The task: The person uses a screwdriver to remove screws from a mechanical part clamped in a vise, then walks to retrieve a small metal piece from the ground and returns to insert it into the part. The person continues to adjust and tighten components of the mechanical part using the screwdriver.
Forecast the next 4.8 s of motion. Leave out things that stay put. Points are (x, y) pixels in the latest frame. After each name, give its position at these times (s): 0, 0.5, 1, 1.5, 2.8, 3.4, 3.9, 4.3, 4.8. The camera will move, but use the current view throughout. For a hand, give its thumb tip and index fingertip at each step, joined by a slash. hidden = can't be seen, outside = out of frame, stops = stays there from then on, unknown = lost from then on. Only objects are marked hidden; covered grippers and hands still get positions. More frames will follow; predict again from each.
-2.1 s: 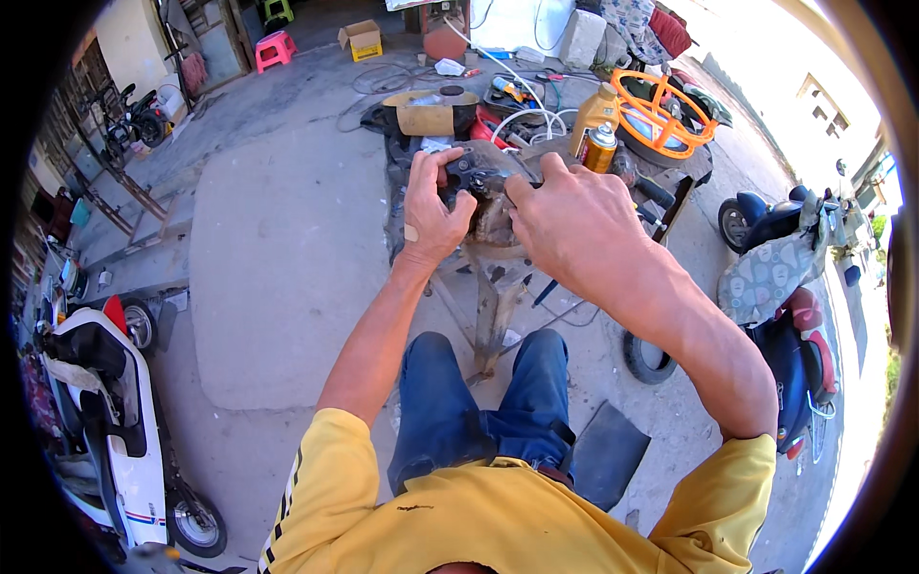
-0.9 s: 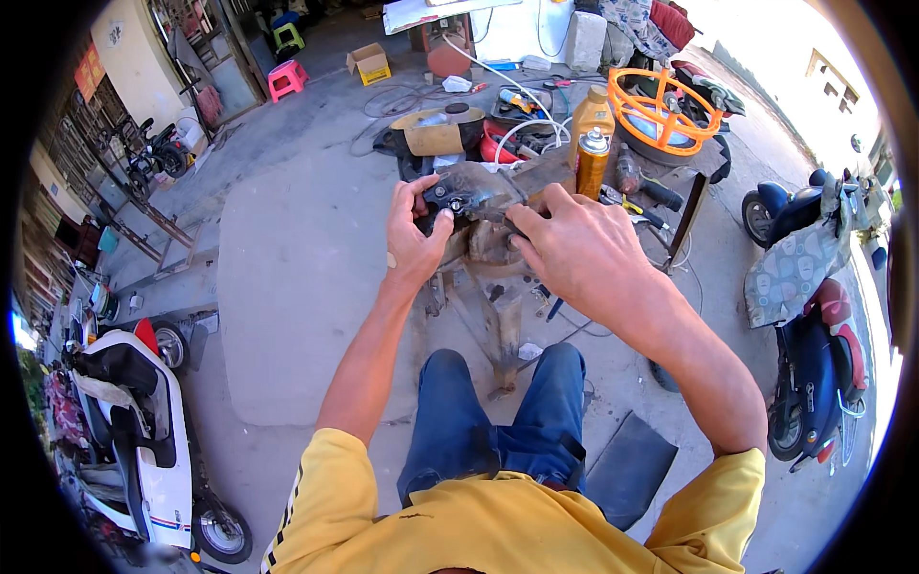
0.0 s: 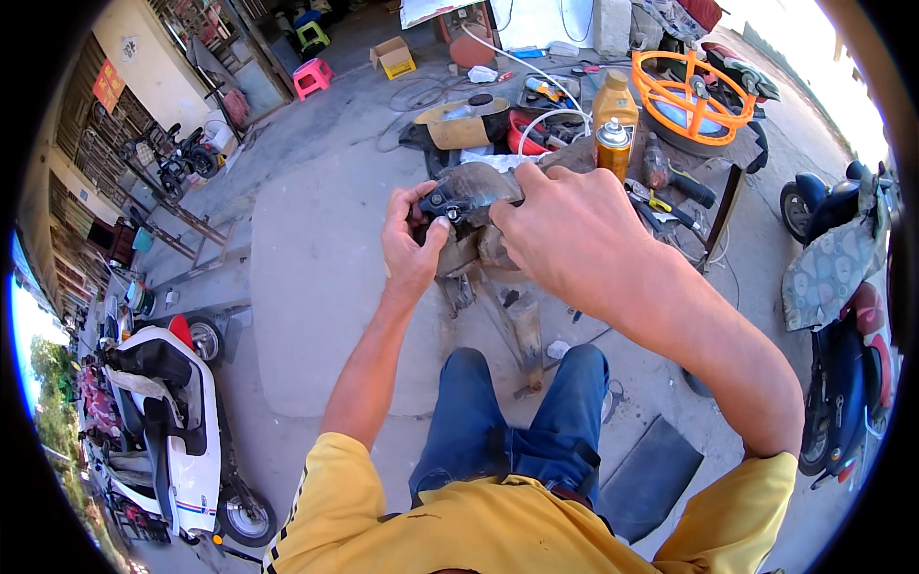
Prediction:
black-handled long-nose pliers: (491, 214) (484, 214) (483, 217) (497, 230) (499, 234) (481, 223) (495, 230) (492, 223) (484, 219)
left hand: (439, 222)/(433, 188) (442, 221)/(435, 188) (450, 219)/(445, 184) (454, 221)/(444, 185) (455, 222)/(446, 184) (460, 225)/(449, 188) (457, 217)/(449, 181) stops
right hand: (533, 236)/(529, 226) (527, 239)/(523, 226) (526, 247)/(520, 231) (524, 244)/(525, 222) (518, 252)/(520, 224) (510, 256)/(515, 239) (506, 252)/(522, 227) (500, 239)/(511, 217) (503, 231)/(520, 227)

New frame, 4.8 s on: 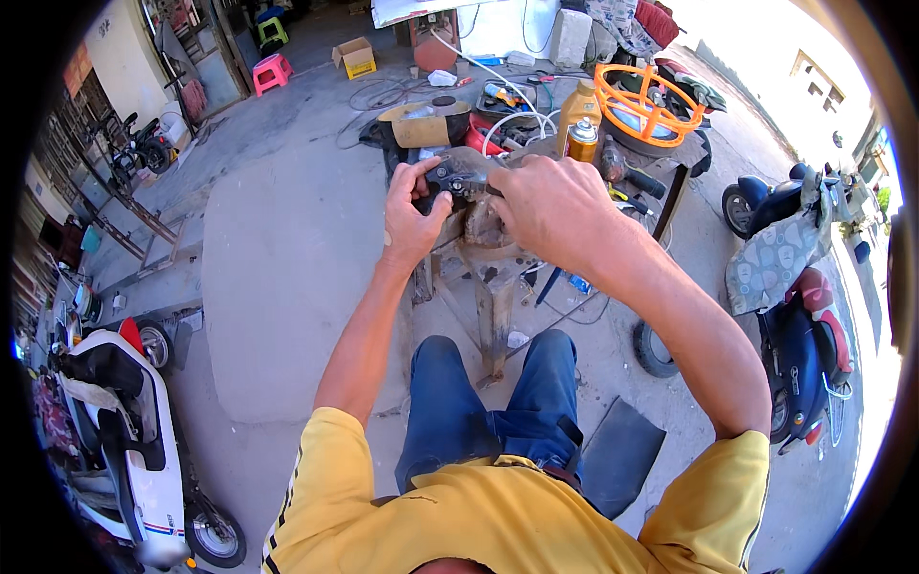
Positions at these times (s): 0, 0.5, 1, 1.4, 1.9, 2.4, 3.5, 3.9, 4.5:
black-handled long-nose pliers: (490, 189) (491, 207) (471, 200) (468, 195) (528, 202) (507, 202) (492, 200) (485, 196) (495, 195)
left hand: (446, 195)/(440, 160) (433, 202)/(428, 168) (443, 207)/(435, 170) (450, 200)/(442, 164) (444, 204)/(439, 168) (428, 202)/(422, 167) (443, 195)/(437, 162) (441, 196)/(435, 162) (434, 192)/(430, 160)
right hand: (507, 200)/(519, 198) (511, 224)/(515, 221) (498, 231)/(495, 222) (485, 218)/(505, 213) (543, 221)/(551, 203) (523, 233)/(521, 208) (515, 226)/(518, 210) (511, 222)/(512, 206) (510, 214)/(518, 201)

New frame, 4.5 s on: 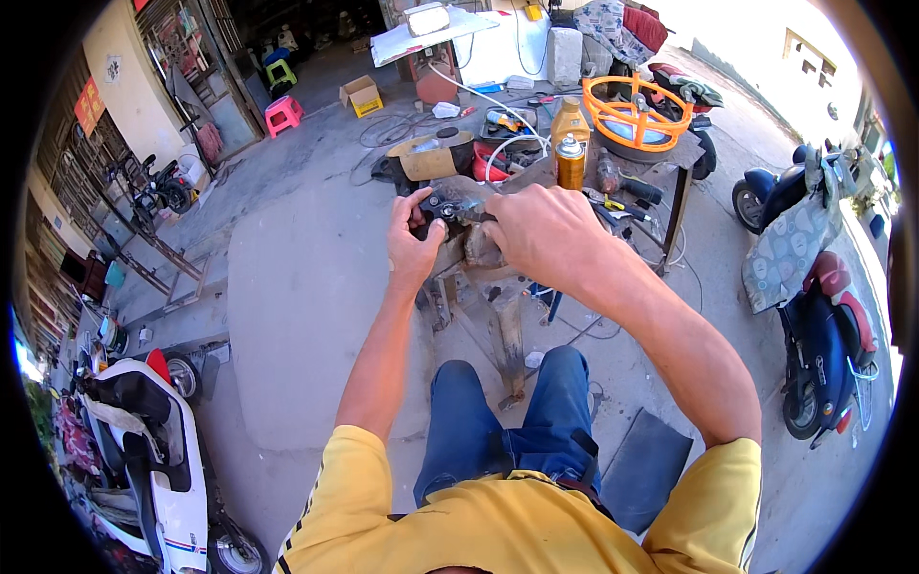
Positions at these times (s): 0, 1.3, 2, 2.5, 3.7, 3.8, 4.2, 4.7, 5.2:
black-handled long-nose pliers: (485, 217) (502, 230) (483, 225) (472, 219) (484, 209) (473, 211) (530, 191) (510, 223) (452, 184)
right hand: (500, 233)/(508, 220) (514, 253)/(509, 232) (501, 240)/(506, 226) (507, 249)/(510, 234) (511, 230)/(508, 219) (505, 228)/(501, 218) (546, 216)/(546, 192) (522, 245)/(508, 239) (457, 216)/(464, 192)

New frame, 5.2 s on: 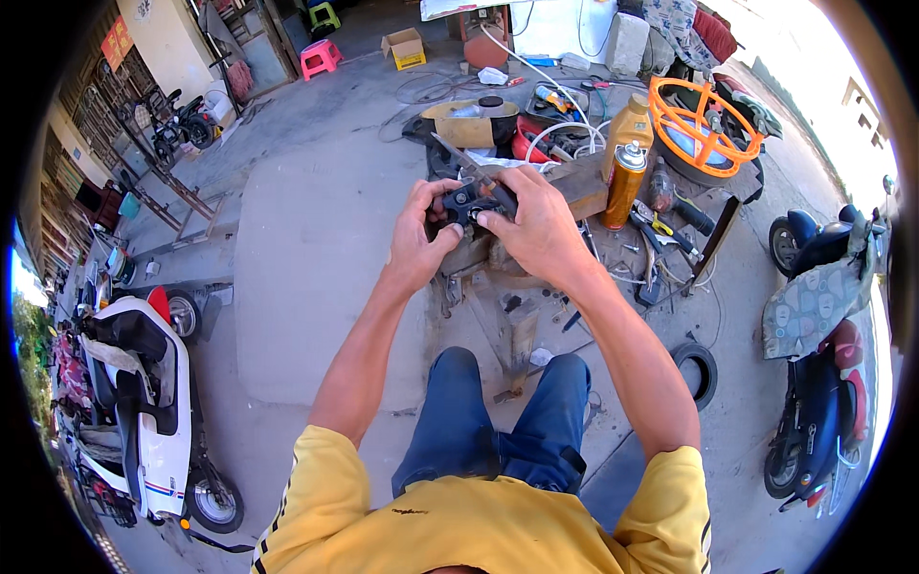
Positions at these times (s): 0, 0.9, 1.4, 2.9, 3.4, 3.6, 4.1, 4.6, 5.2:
black-handled long-nose pliers: (485, 181) (556, 218) (551, 312) (610, 261) stops
left hand: (456, 230)/(459, 188) (432, 236)/(432, 213) (440, 242)/(439, 222) (462, 222)/(470, 208) (452, 222)/(458, 212) (445, 222)/(456, 212) (449, 220)/(457, 210) (453, 221)/(461, 210) (461, 219)/(459, 210)
right hand: (485, 217)/(497, 188) (532, 242)/(546, 228) (534, 328)/(532, 315) (582, 269)/(601, 249) (576, 258)/(583, 244) (560, 288)/(563, 281) (576, 291)/(581, 283) (584, 277)/(596, 259) (487, 218)/(494, 217)

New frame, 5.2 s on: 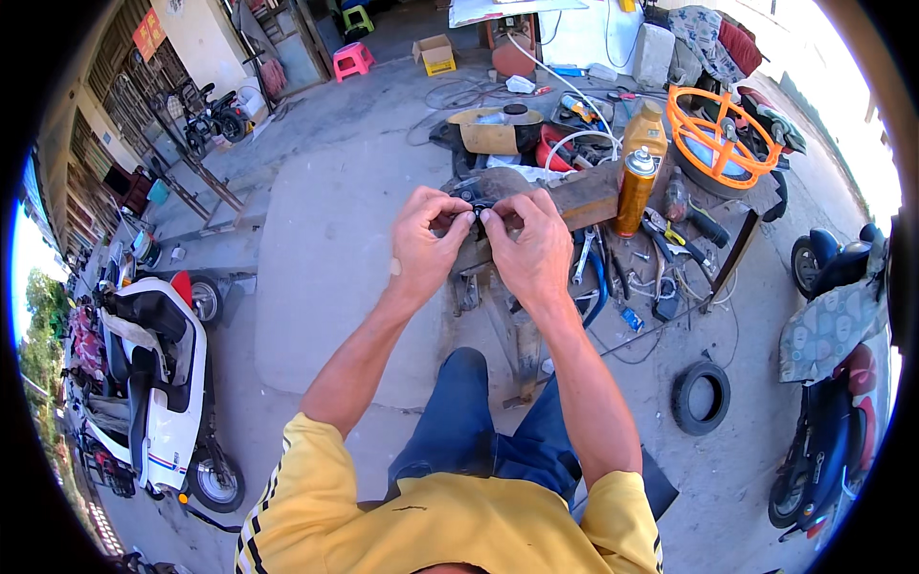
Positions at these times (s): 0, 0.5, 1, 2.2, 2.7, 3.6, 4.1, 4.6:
right hand: (491, 216)/(499, 215) (493, 214)/(505, 216) (494, 215)/(507, 217) (495, 218)/(514, 221) (506, 213)/(525, 213) (503, 210)/(512, 205) (505, 234)/(506, 213) (543, 302)/(550, 282)

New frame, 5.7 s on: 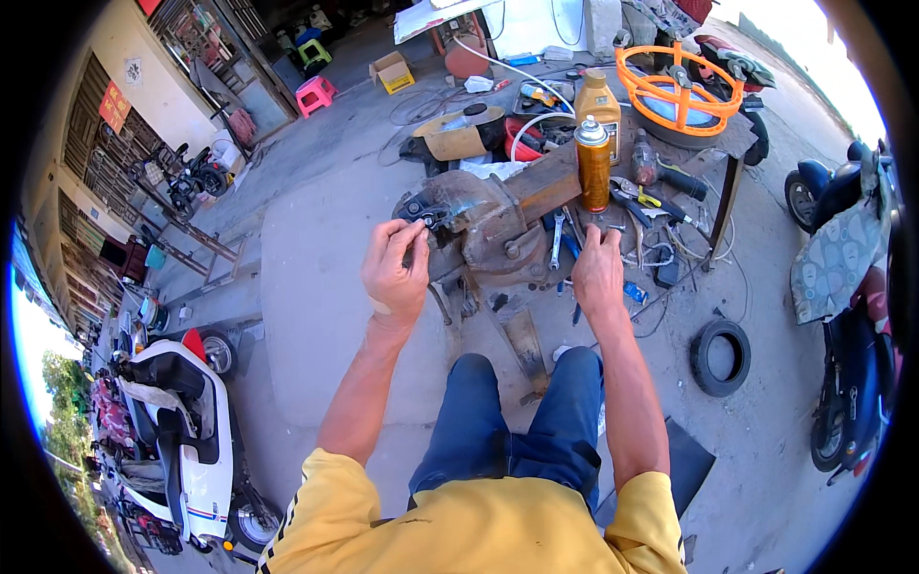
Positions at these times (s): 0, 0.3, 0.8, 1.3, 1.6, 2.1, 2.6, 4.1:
black-handled long-nose pliers: (593, 253) (593, 254) (507, 278) (496, 262) (487, 247) (478, 239) (477, 237) (463, 259)
left hand: (420, 232)/(419, 223) (420, 234)/(418, 225) (512, 305)/(514, 294) (505, 286)/(506, 285) (488, 259)/(498, 265) (474, 253)/(494, 260) (465, 247)/(493, 257) (460, 275)/(484, 281)
right hand: (590, 253)/(591, 234) (601, 256)/(602, 242) (531, 291)/(530, 285) (530, 260)/(532, 258) (517, 233)/(525, 242) (509, 224)/(518, 235) (507, 219)/(521, 233) (504, 240)/(515, 242)

